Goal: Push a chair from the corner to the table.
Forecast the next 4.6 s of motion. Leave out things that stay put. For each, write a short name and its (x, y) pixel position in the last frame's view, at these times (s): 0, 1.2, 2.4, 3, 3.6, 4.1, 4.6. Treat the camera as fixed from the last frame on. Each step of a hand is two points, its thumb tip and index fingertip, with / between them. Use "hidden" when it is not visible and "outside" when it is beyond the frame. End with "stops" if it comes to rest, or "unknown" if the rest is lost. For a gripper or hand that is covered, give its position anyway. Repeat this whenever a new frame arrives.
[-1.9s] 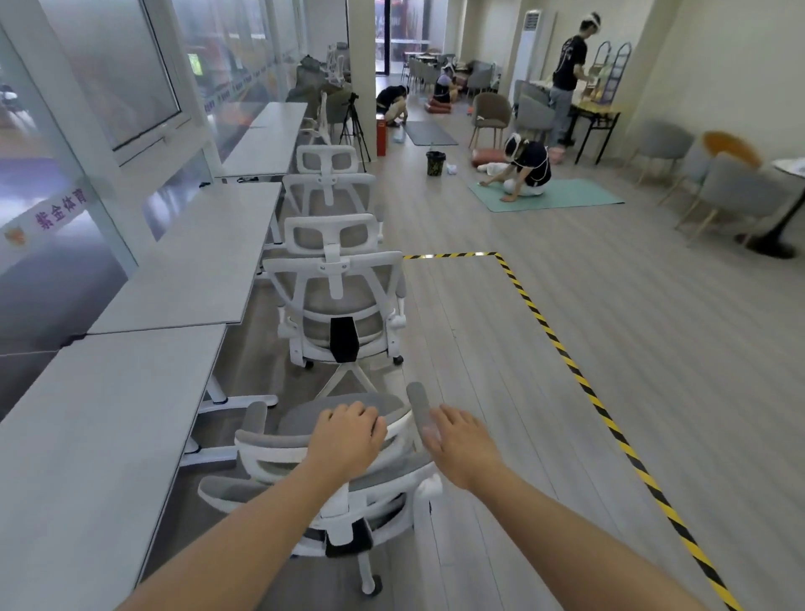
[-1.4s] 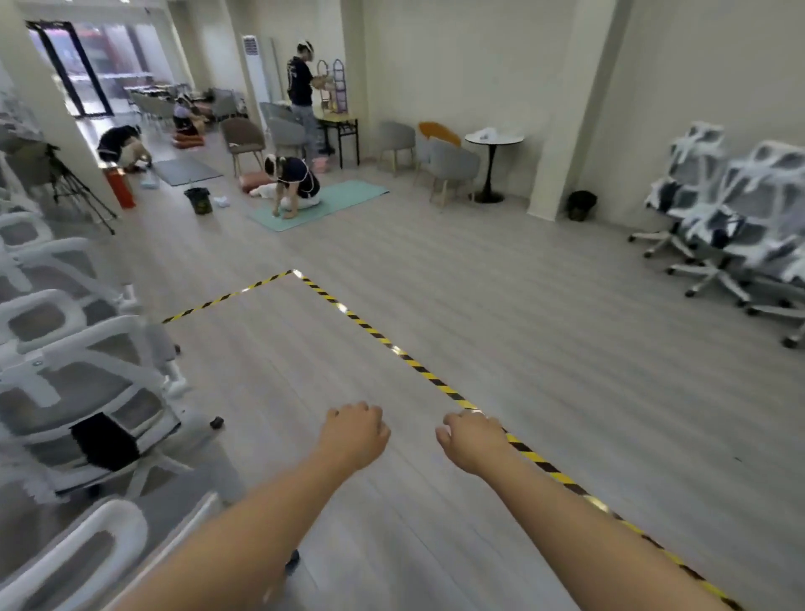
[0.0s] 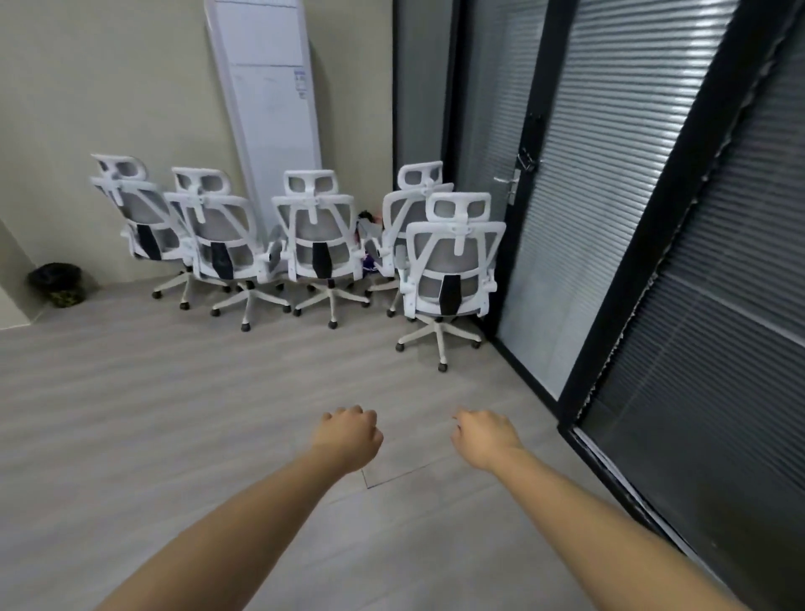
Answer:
white office chair with grey seat: (449, 271) (449, 271) (448, 282) (460, 326) (508, 433) outside outside
left hand: (375, 428)/(367, 430) (445, 198)/(443, 201) (457, 218)/(446, 220) (481, 266)/(466, 267) (559, 378)/(541, 386) outside unknown
right hand: (459, 428)/(460, 424) (475, 201)/(476, 205) (469, 218)/(464, 217) (493, 255)/(484, 258) (545, 349)/(532, 353) (634, 605)/(596, 586) unknown

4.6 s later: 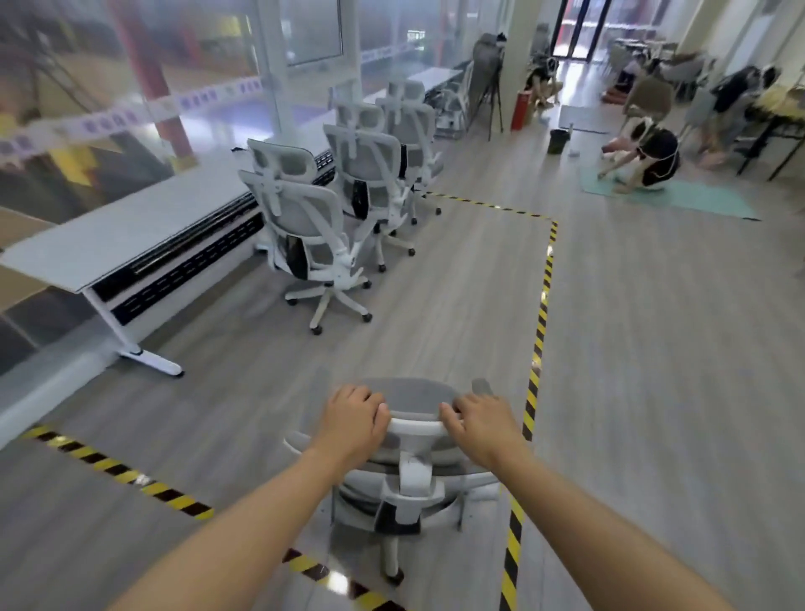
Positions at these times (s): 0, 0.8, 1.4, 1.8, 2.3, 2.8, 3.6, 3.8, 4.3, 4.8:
white office chair with grey seat: (400, 469) (181, 319) (148, 251) (97, 239) (59, 240) (45, 240) (188, 182) (188, 182) hidden hidden
left hand: (379, 403)/(374, 417) (163, 274)/(167, 288) (131, 222)/(134, 234) (103, 214)/(100, 226) (78, 220)/(77, 231) (80, 219)/(85, 232) (289, 292)/(303, 296) (371, 328)/(385, 331) (595, 373)/(605, 377) outside
right hand: (446, 402)/(460, 422) (221, 272)/(243, 290) (177, 221)/(198, 239) (140, 220)/(155, 238) (110, 231)/(118, 251) (109, 228)/(107, 244) (305, 323)/(320, 337) (382, 369)/(401, 380) (620, 425)/(640, 439) outside

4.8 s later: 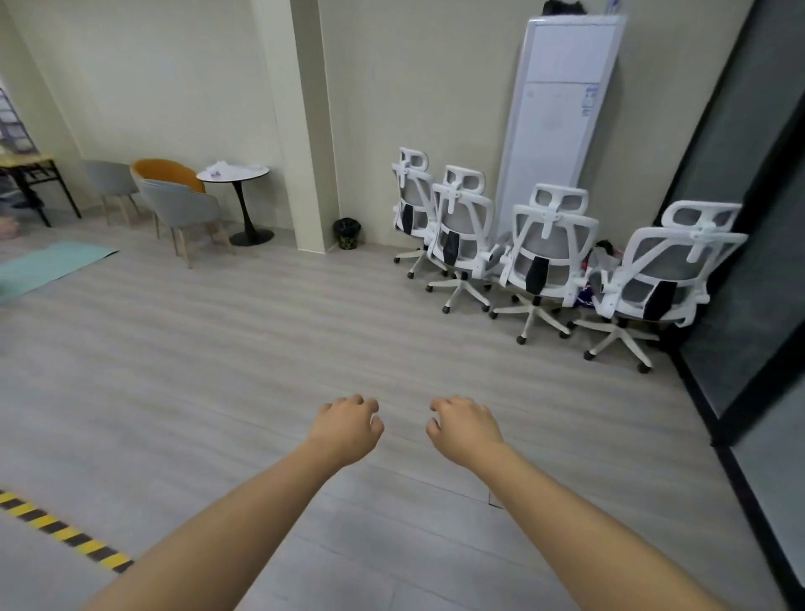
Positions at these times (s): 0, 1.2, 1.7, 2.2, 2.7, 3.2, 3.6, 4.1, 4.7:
white office chair with grey seat: (415, 208) (415, 208) (415, 208) (415, 208) (415, 208) (415, 207) (418, 210) (410, 212) (387, 221)
left hand: (376, 418)/(374, 409) (365, 217)/(364, 218) (361, 187)/(360, 189) (374, 161)/(374, 164) (395, 143)/(395, 146) (408, 145)/(410, 153) (406, 150)/(408, 155) (399, 151)/(397, 156) (378, 157)/(377, 163)
right hand: (433, 419)/(435, 411) (386, 217)/(388, 219) (385, 188)/(387, 192) (392, 165)/(394, 167) (411, 146)/(413, 148) (412, 146)/(414, 155) (414, 152)/(417, 158) (407, 155)/(410, 160) (387, 160)/(391, 165)

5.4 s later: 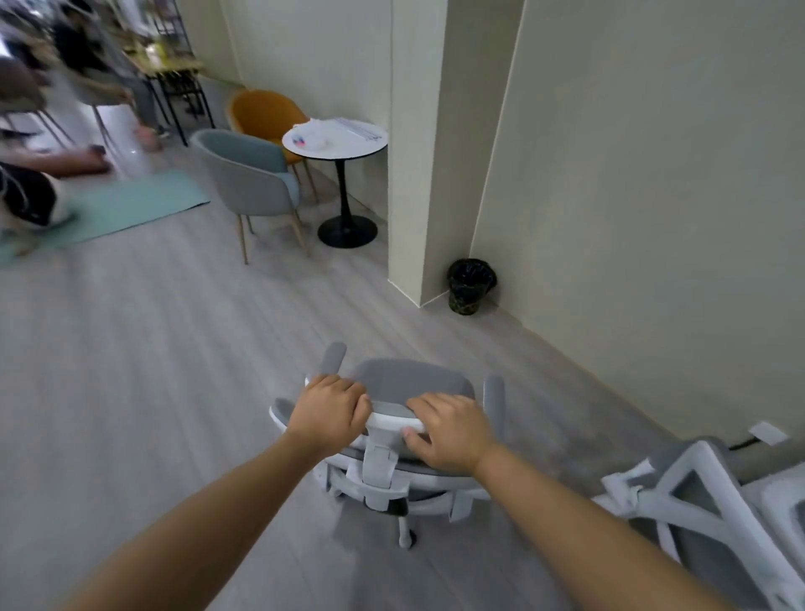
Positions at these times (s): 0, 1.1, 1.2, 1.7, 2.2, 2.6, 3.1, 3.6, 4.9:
white office chair with grey seat: (395, 447) outside outside hidden hidden hidden hidden hidden outside
right hand: (407, 428)/(414, 410) outside unknown

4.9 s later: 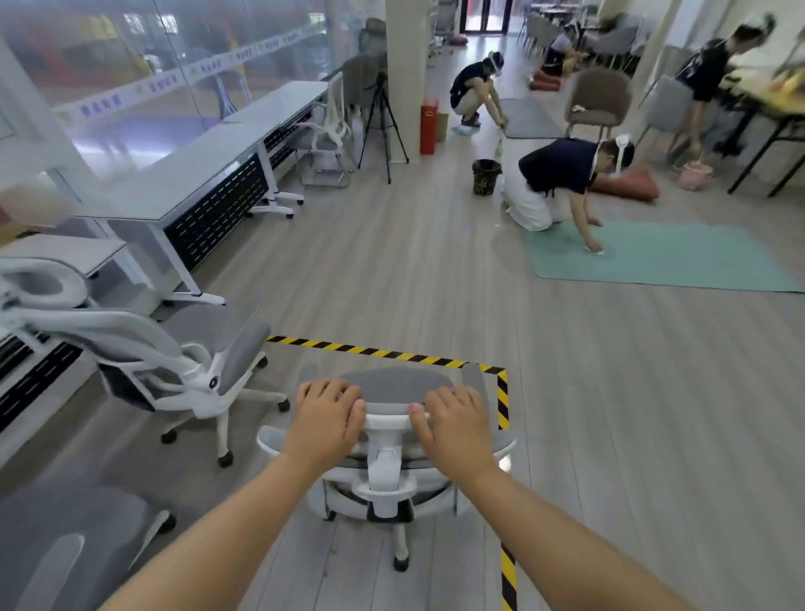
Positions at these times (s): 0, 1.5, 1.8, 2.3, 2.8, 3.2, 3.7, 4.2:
white office chair with grey seat: (390, 456) (470, 386) stops
left hand: (356, 397)/(354, 404) (655, 432)/(651, 416) outside unknown
right hand: (419, 402)/(432, 419) (750, 510)/(762, 512) outside unknown

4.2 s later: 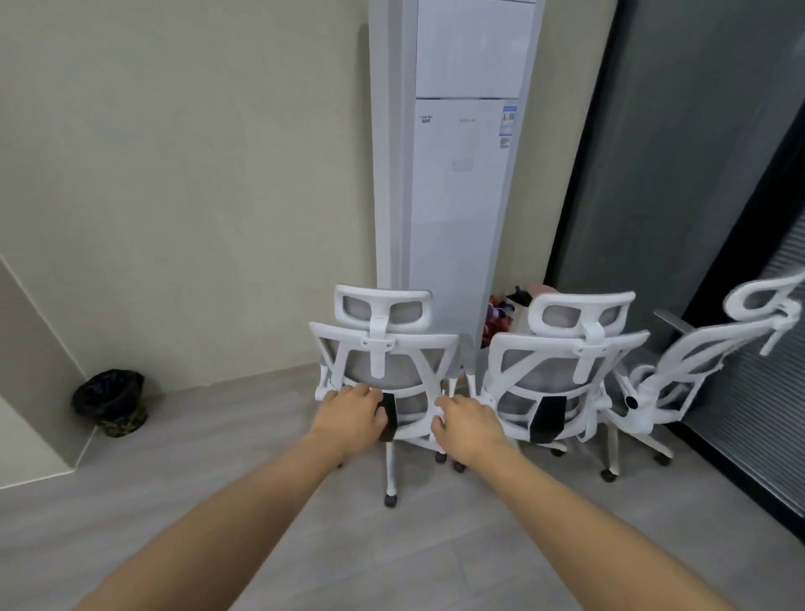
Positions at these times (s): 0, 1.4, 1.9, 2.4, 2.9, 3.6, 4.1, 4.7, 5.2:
white office chair with grey seat: (384, 375) (385, 381) (372, 420) (361, 520) outside outside hidden hidden hidden
left hand: (378, 408)/(375, 407) (368, 291)/(364, 301) (358, 330)/(353, 342) (359, 460)/(358, 470) outside unknown
right hand: (438, 415)/(440, 409) (396, 287)/(406, 307) (387, 320)/(394, 332) (400, 420)/(407, 430) (492, 607)/(501, 600) unknown

